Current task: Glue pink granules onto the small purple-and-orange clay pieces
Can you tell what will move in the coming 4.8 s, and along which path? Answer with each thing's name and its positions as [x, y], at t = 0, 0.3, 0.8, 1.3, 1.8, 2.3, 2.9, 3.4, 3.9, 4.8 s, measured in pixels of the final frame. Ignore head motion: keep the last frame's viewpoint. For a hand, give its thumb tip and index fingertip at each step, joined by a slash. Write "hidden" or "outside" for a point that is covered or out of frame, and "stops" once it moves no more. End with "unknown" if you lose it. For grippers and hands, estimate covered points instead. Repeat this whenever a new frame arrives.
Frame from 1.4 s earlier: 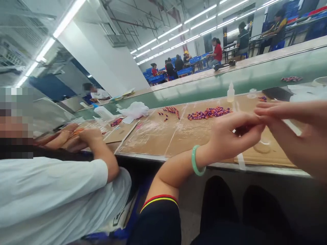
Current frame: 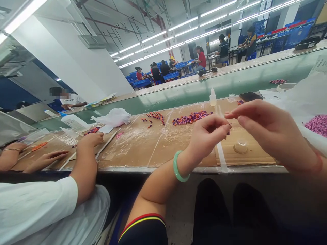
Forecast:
small purple-and-orange clay piece: hidden hidden hidden [231, 140] [228, 139] hidden hidden hidden [230, 121] [235, 129]
left hand: [234, 127]/[227, 131] [240, 132]/[230, 136] [240, 136]/[230, 139] [243, 134]/[234, 138] [242, 132]/[228, 137] [234, 134]/[232, 140] [243, 130]/[231, 131] [235, 125]/[229, 128] [236, 125]/[230, 122] [240, 137]/[232, 130]
right hand: [238, 119]/[232, 118] [236, 127]/[237, 135] [238, 131]/[239, 139] [241, 132]/[242, 139] [236, 133]/[233, 139] [238, 131]/[238, 138] [252, 143]/[261, 144] [249, 141]/[257, 138] [247, 118]/[250, 124] [240, 133]/[246, 141]

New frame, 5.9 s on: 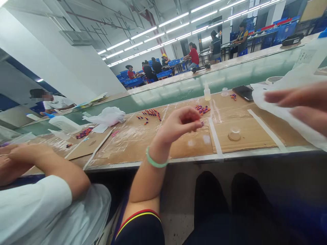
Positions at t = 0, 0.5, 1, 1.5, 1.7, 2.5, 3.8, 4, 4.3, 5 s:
small purple-and-orange clay piece: [202, 124] [180, 140] stops
small purple-and-orange clay piece: hidden hidden hidden [208, 147] [218, 150] [214, 143] hidden hidden hidden hidden
left hand: [207, 128]/[201, 125] [183, 117]/[185, 117] [186, 121]/[186, 121] [212, 147]/[207, 147] [221, 151]/[215, 153] [219, 145]/[212, 145] [283, 165]/[279, 164] [268, 165]/[265, 168] [248, 164]/[243, 163] [222, 163]/[222, 161]

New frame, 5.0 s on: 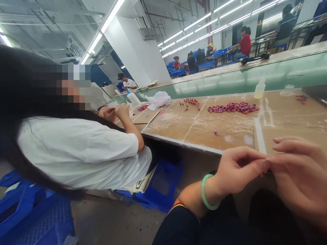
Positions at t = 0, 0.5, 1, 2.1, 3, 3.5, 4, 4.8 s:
small purple-and-orange clay piece: hidden hidden [288, 163] hidden [256, 144] [275, 155] [280, 154] [282, 159]
left hand: [276, 166]/[270, 167] [304, 176]/[279, 171] [294, 171]/[289, 174] [267, 151]/[263, 151] [260, 148]/[255, 143] [277, 164]/[272, 156] [282, 164]/[280, 155] [283, 163]/[279, 159]
right hand: [269, 161]/[267, 162] [284, 161]/[285, 165] [302, 168]/[300, 175] [315, 141]/outside [296, 137]/[300, 147] [295, 158]/[291, 170] [289, 156]/[292, 169] [295, 165]/[290, 172]

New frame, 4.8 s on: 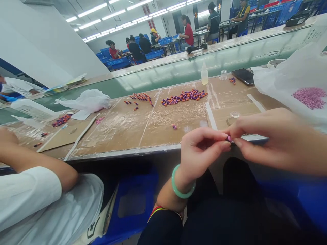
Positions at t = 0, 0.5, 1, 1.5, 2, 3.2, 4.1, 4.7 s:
small purple-and-orange clay piece: [228, 139] [162, 122] stops
left hand: [230, 143]/[226, 140] [171, 104]/[171, 107] [178, 103]/[178, 103] [175, 106]/[174, 106] [174, 107]/[175, 107] [291, 136]/[287, 135] [278, 132]/[268, 138] [259, 121]/[253, 125]

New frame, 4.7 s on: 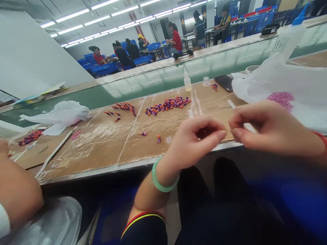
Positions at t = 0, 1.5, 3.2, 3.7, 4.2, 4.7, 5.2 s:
small purple-and-orange clay piece: hidden [201, 143] [212, 152] [147, 142] stops
left hand: [228, 135]/[224, 138] [205, 151]/[200, 143] [217, 159]/[212, 152] [148, 130]/[149, 129] [158, 115]/[154, 116] [156, 118]/[154, 119] [159, 112]/[151, 110]
right hand: [236, 132]/[243, 138] [207, 138]/[220, 143] [223, 155]/[226, 161] unknown

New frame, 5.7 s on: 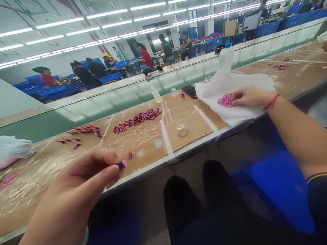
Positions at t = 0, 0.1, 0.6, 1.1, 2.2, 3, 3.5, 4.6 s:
small purple-and-orange clay piece: [122, 165] [126, 173] [155, 169] [185, 154] hidden [203, 140] [204, 147] [162, 148]
left hand: [125, 162]/[115, 167] [128, 168]/[119, 174] [155, 165]/[151, 170] [184, 154]/[182, 156] [210, 138]/[211, 137] [206, 131]/[203, 140] [209, 141]/[204, 149] [165, 148]/[162, 149]
right hand: [232, 104]/[234, 104] [233, 102]/[234, 102] [232, 97]/[233, 98] [229, 95]/[233, 95] [216, 120]/[221, 119] [208, 129]/[208, 133] [207, 143]/[212, 149] [184, 125]/[189, 124]

